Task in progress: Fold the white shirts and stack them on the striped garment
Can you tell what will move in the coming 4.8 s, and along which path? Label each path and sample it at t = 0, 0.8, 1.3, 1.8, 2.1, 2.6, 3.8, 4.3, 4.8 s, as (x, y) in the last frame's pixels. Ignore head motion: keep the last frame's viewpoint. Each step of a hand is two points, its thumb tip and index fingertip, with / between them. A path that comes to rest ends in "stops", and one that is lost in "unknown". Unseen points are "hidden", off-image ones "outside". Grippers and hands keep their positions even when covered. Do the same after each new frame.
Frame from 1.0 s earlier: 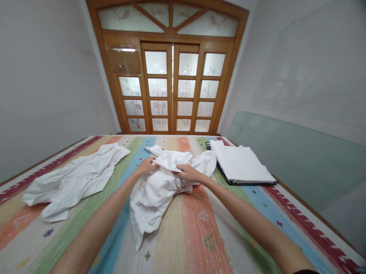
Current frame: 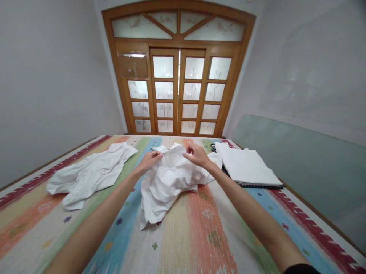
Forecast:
white button-up shirt: (173, 175) (179, 170) stops
left hand: (164, 155)/(162, 160) (160, 167)/(162, 161) (156, 159)/(158, 161) (159, 148)/(153, 153) (161, 150)/(155, 155) (159, 152)/(152, 157) (179, 150)/(178, 153) (178, 151)/(177, 154) (171, 154)/(171, 158)
right hand: (183, 155)/(186, 155) (194, 139)/(194, 141) (202, 140)/(199, 142) (205, 144)/(203, 145) (186, 149)/(183, 148) (184, 150)/(186, 152) (187, 146)/(187, 149) (187, 148)/(184, 151) (196, 145)/(190, 147)

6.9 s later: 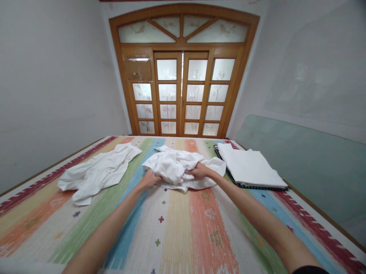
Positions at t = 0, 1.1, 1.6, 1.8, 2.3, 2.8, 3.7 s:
white button-up shirt: (179, 167) (186, 192) (183, 191) (182, 187) (183, 184) (184, 185) (179, 185)
left hand: (163, 177)/(161, 167) (135, 169)/(130, 173) (138, 147)/(137, 155) (145, 141)/(147, 148) (166, 161)/(166, 165) (148, 164)/(144, 165) unknown
right hand: (185, 173)/(182, 164) (221, 165)/(222, 162) (174, 177)/(174, 176) unknown

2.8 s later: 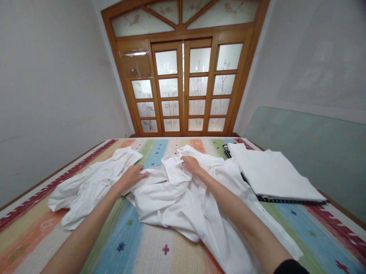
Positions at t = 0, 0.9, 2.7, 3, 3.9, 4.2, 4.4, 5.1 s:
white button-up shirt: (192, 196) (186, 195) (189, 193) (184, 184) (189, 173) (189, 175) (191, 177) (190, 196)
right hand: (183, 164)/(180, 160) (187, 158)/(188, 163) (189, 207)/(187, 190) (187, 185)/(185, 177) (228, 190)/(232, 183) (233, 190)/(235, 193) (249, 175)/(252, 178) (225, 246)/(223, 244)

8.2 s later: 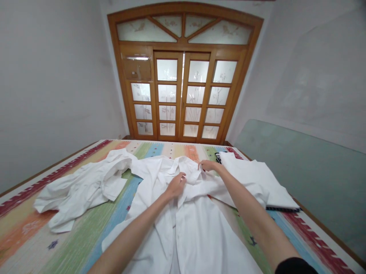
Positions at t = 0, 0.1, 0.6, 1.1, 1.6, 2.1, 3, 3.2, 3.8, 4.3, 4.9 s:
white button-up shirt: (176, 209) (177, 208) (177, 202) (178, 200) (179, 197) (178, 198) (179, 200) (179, 202) (180, 202) (179, 203) (178, 205)
left hand: (184, 180)/(186, 176) (174, 169)/(176, 165) (164, 170)/(164, 159) (168, 166)/(171, 166) (172, 156)/(175, 148) (173, 170)/(174, 165) (147, 172)/(146, 170) (143, 173)/(142, 172) (136, 173)/(137, 176) (137, 177)/(136, 178) (139, 220)/(141, 201)

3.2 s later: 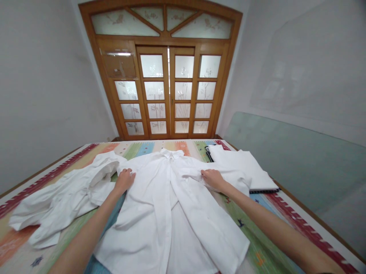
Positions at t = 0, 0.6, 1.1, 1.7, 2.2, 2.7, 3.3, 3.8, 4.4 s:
left hand: (133, 174)/(132, 173) (126, 176)/(127, 178) (127, 179)/(126, 181) (130, 221)/(132, 202) (115, 244)/(125, 215) (171, 242)/(160, 252) (173, 215)/(168, 217) (175, 174)/(174, 170) (165, 173)/(169, 173)
right hand: (204, 176)/(202, 176) (210, 164)/(209, 165) (201, 182)/(201, 181) (185, 210)/(177, 191) (178, 256)/(163, 233) (185, 269)/(172, 250) (224, 214)/(226, 210) (229, 230)/(237, 234) (238, 178)/(238, 178)

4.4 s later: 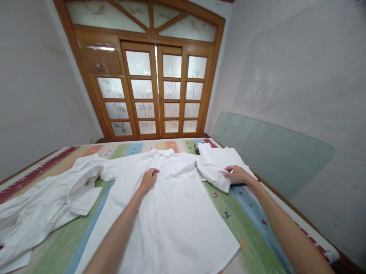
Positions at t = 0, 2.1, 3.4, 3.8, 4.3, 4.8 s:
white button-up shirt: (156, 199) (162, 196) (164, 202) (163, 200) stops
left hand: (155, 174)/(159, 173) (164, 174)/(164, 167) (134, 181)/(134, 177) (137, 179)/(136, 173) (137, 177)/(136, 171) (135, 182)/(135, 176)
right hand: (224, 173)/(224, 173) (165, 160)/(163, 156) (201, 220)/(198, 200) (204, 228)/(200, 206) (204, 227)/(200, 206) (201, 217)/(198, 206)

